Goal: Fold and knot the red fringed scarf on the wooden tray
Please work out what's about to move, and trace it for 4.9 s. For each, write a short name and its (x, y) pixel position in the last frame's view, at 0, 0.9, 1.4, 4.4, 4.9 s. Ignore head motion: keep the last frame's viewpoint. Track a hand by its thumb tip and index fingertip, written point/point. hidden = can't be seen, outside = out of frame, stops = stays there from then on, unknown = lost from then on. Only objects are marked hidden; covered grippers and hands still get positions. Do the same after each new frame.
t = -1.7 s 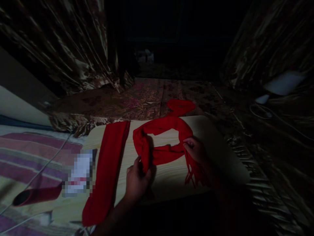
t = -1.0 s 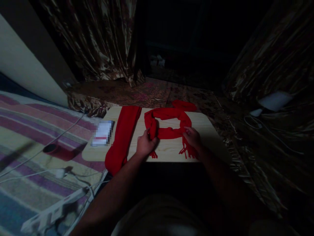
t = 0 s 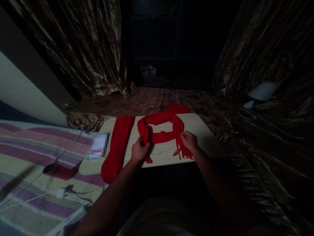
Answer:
left hand: (149, 142)/(144, 136) (149, 143)/(144, 136) (149, 142)/(147, 140) (143, 135)/(143, 136) (144, 135)/(146, 130)
right hand: (181, 134)/(180, 135) (181, 134)/(180, 135) (181, 134)/(180, 135) (160, 128)/(160, 126) (150, 139)/(148, 121)

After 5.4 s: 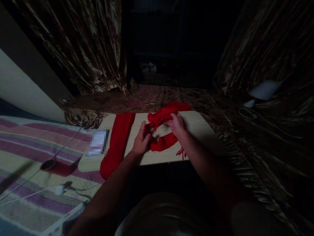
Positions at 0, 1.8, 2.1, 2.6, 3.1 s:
red fringed scarf: (165, 127) (167, 135) (170, 137) (168, 133) (173, 132)
left hand: (150, 135)/(147, 124) (147, 134)/(144, 130) (156, 140)/(155, 133) (152, 141)/(154, 136) (145, 138)/(146, 133)
right hand: (169, 113)/(169, 111) (176, 125)/(176, 130) (161, 131)/(160, 125) (177, 114)/(179, 113) (195, 119)/(195, 118)

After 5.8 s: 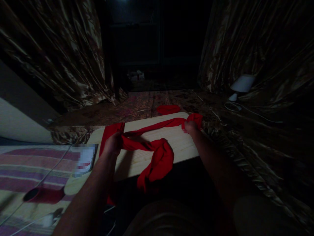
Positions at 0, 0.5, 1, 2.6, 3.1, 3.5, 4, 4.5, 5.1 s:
red fringed scarf: (155, 144) (157, 147) (146, 127) (153, 136) (151, 135) (151, 139) (150, 137) stops
right hand: (183, 122)/(185, 126) (150, 138)/(146, 120) (166, 108)/(163, 108) unknown

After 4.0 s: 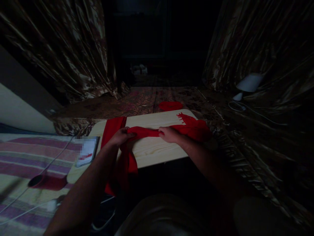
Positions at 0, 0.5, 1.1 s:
left hand: (137, 135)/(133, 132) (137, 142)/(139, 137) (133, 146)/(132, 146)
right hand: (160, 134)/(159, 134) (168, 111)/(167, 112) (184, 100)/(180, 100)

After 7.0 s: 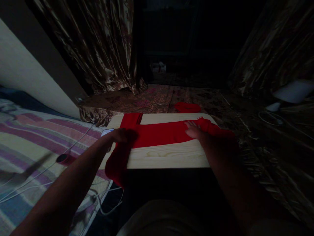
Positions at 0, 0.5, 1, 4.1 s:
red fringed scarf: (160, 134) (163, 133) (167, 133) (163, 132)

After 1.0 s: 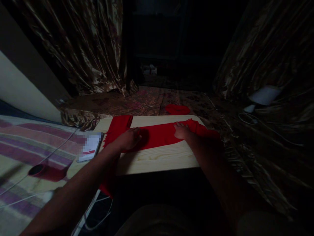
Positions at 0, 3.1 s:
left hand: (140, 136)/(140, 129) (118, 129)/(115, 129)
right hand: (176, 133)/(174, 125) (182, 125)/(182, 124)

